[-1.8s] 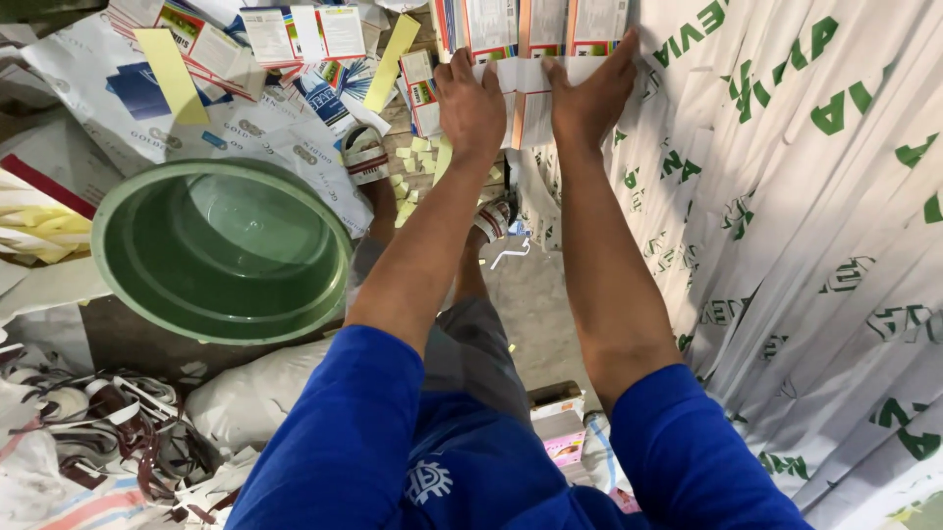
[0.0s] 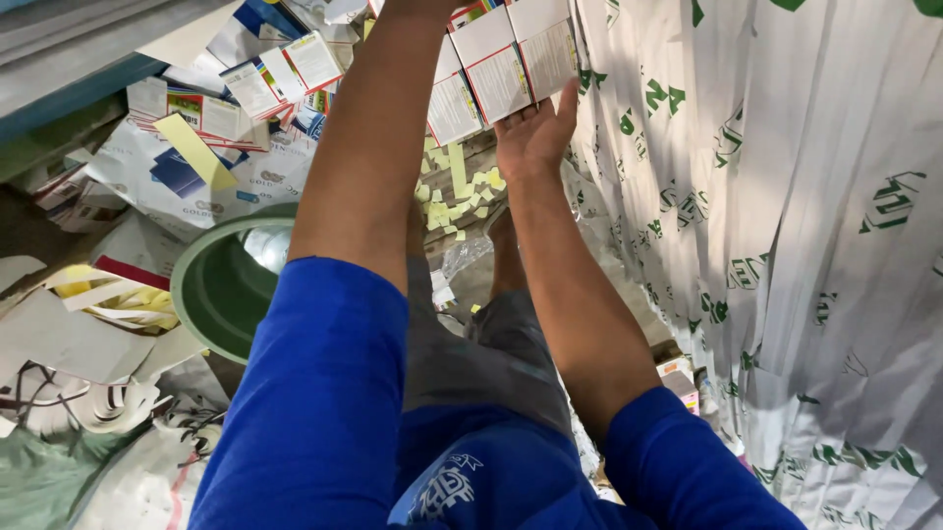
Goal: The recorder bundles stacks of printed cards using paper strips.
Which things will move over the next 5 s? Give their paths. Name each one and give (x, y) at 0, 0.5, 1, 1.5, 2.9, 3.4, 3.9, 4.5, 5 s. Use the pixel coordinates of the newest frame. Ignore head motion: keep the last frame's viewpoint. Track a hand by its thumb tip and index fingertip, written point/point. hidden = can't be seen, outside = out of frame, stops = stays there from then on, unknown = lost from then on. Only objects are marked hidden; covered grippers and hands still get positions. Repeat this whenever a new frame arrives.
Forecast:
banded stack of printed cards: hidden hidden hidden (803, 18) (720, 112) (729, 156) (670, 174) (406, 171) (466, 62)
right hand: (574, 81)/(535, 82) (436, 52)/(437, 58) (379, 150)/(401, 137) (420, 210)/(429, 196) (869, 243)/(819, 193) (836, 276)/(798, 203) (785, 348)/(788, 269) (478, 168)/(474, 114) (508, 58)/(480, 53)

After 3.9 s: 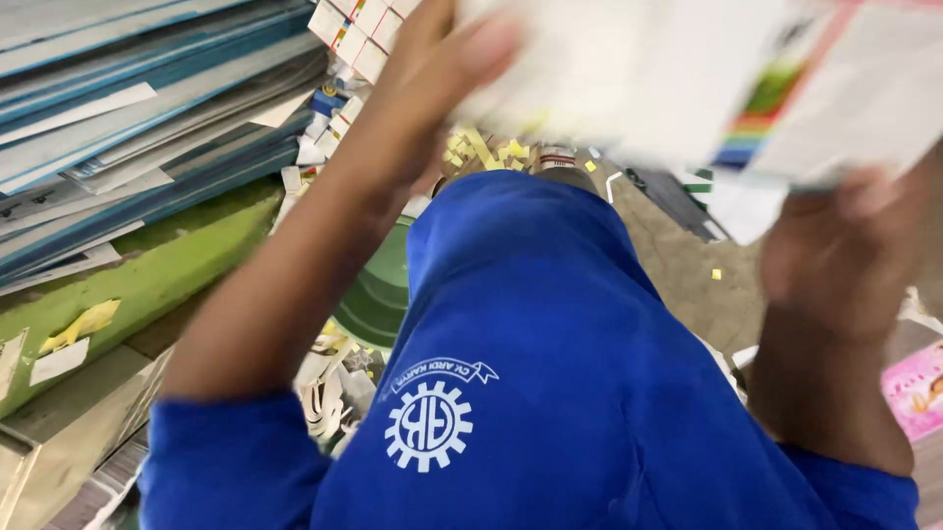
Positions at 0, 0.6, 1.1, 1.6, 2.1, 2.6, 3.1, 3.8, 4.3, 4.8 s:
banded stack of printed cards: (693, 81) (504, 187) (566, 95) (629, 79) (618, 82) (606, 82) (614, 82) hidden hidden hidden
right hand: (835, 202)/(833, 108) (547, 161)/(547, 122) (591, 73)/(574, 82) (653, 56)/(648, 51) (661, 58)/(654, 50) (654, 40)/(630, 38) (639, 173)/(638, 169) (462, 181)/(458, 164) (606, 145)/(626, 69) (766, 70)/outside

